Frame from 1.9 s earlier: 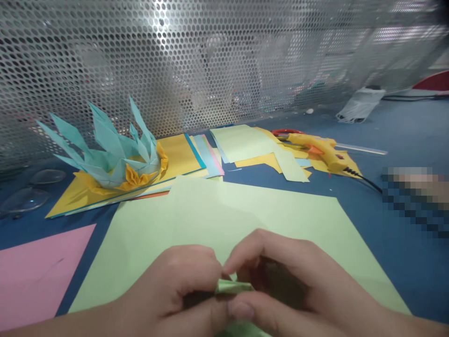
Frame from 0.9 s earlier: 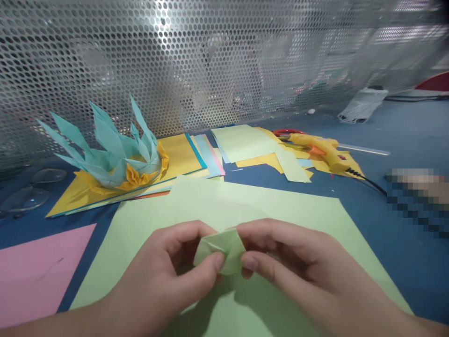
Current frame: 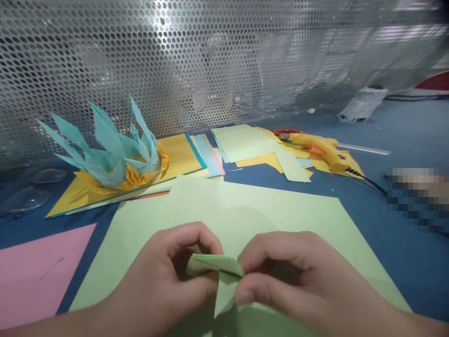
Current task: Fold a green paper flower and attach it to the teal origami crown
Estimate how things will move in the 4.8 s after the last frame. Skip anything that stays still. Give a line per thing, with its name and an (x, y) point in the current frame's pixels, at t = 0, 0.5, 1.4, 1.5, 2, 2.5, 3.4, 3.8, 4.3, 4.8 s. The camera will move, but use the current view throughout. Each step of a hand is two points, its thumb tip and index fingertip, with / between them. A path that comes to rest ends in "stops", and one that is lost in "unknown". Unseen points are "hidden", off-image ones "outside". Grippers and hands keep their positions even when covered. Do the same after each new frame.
small folded green origami paper: (221, 273) (217, 271) (227, 251) (227, 251) (226, 262) (222, 274) (227, 266) (226, 271) (224, 267) (221, 262)
left hand: (216, 282)/(219, 276) (226, 280)/(219, 279) (228, 253)/(232, 289) (228, 253)/(232, 289) (237, 277)/(224, 295) (228, 256)/(198, 292) (235, 277)/(212, 305) (225, 269)/(214, 298) (226, 262)/(210, 296) (222, 261)/(217, 285)
right hand: (226, 291)/(240, 303) (226, 291)/(233, 292) (239, 258)/(253, 282) (238, 252)/(252, 276) (238, 258)/(252, 282) (234, 268)/(232, 259) (244, 247)/(248, 264) (242, 255)/(251, 261) (231, 273)/(240, 275) (240, 260)/(237, 274)

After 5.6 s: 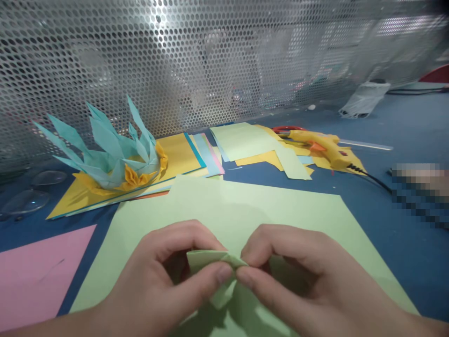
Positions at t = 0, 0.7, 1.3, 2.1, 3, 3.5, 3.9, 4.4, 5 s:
small folded green origami paper: (220, 266) (221, 249) (222, 248) (222, 249) (225, 256) (223, 252) (233, 263) (223, 260) (225, 264)
left hand: (228, 264)/(229, 272) (228, 258)/(209, 256) (226, 246)/(217, 232) (228, 260)/(218, 239) (222, 269)/(220, 233) (219, 264)/(220, 251) (247, 332)/(238, 226) (220, 246)/(224, 242) (223, 264)/(240, 247)
right hand: (240, 265)/(245, 286) (253, 262)/(245, 267) (261, 257)/(227, 269) (242, 267)/(241, 251) (250, 270)/(274, 269) (243, 267)/(236, 271) (261, 256)/(251, 279) (241, 269)/(226, 261) (241, 249)/(245, 263)

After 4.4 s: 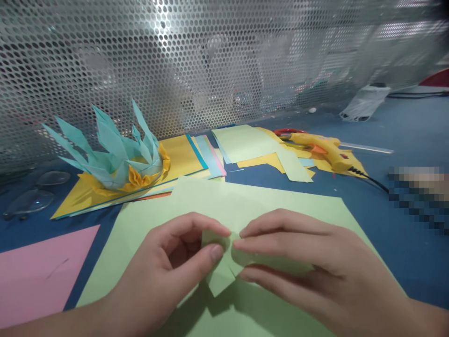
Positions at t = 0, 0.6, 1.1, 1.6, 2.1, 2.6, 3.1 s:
small folded green origami paper: (227, 261) (228, 265) (231, 279) (229, 276) (234, 274) (227, 250) (226, 247)
left hand: (223, 247)/(227, 243) (226, 265)/(243, 248) (232, 269)/(261, 256) (221, 277)/(258, 261) (228, 271)/(227, 258) (230, 249)/(221, 259) (226, 234)/(217, 224)
right hand: (244, 270)/(229, 262) (244, 251)/(248, 264) (249, 266)/(254, 278) (243, 276)/(237, 239) (248, 255)/(250, 229) (242, 263)/(240, 247) (253, 265)/(240, 280)

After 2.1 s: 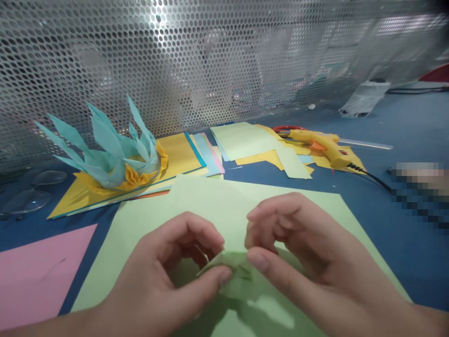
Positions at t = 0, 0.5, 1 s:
small folded green origami paper: (232, 271) (225, 247) (223, 245)
left hand: (225, 269)/(225, 256) (228, 247)/(219, 257) (224, 231)/(214, 222)
right hand: (246, 253)/(248, 226) (240, 260)/(237, 245) (251, 262)/(237, 278)

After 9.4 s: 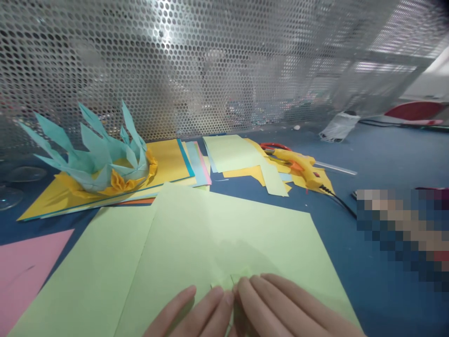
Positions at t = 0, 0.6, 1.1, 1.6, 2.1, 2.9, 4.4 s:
small folded green origami paper: hidden (233, 294) (210, 292) (202, 252) (207, 252) (204, 275) (189, 260)

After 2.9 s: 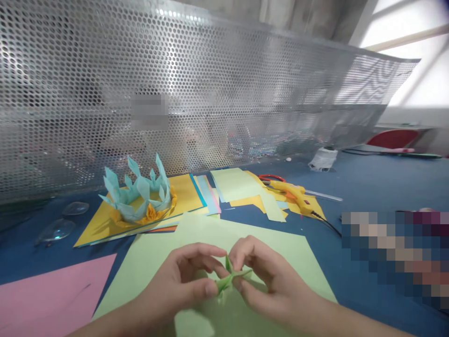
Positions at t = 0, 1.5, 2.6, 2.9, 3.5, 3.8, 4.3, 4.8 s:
small folded green origami paper: (229, 276) (217, 268) (220, 273) (221, 272) (220, 270) (222, 270) (222, 271) (223, 275)
left hand: (219, 289)/(225, 258) (229, 273)/(208, 277) (229, 272)/(219, 281) (233, 281)/(220, 282) (230, 270)/(216, 279) (226, 269)/(219, 284) (224, 275)/(220, 289) (231, 276)/(223, 291)
right hand: (241, 285)/(237, 276) (221, 268)/(227, 248) (232, 267)/(232, 264) (233, 264)/(228, 259) (232, 268)/(222, 263) (226, 267)/(225, 265) (229, 267)/(221, 256) (237, 269)/(223, 279)

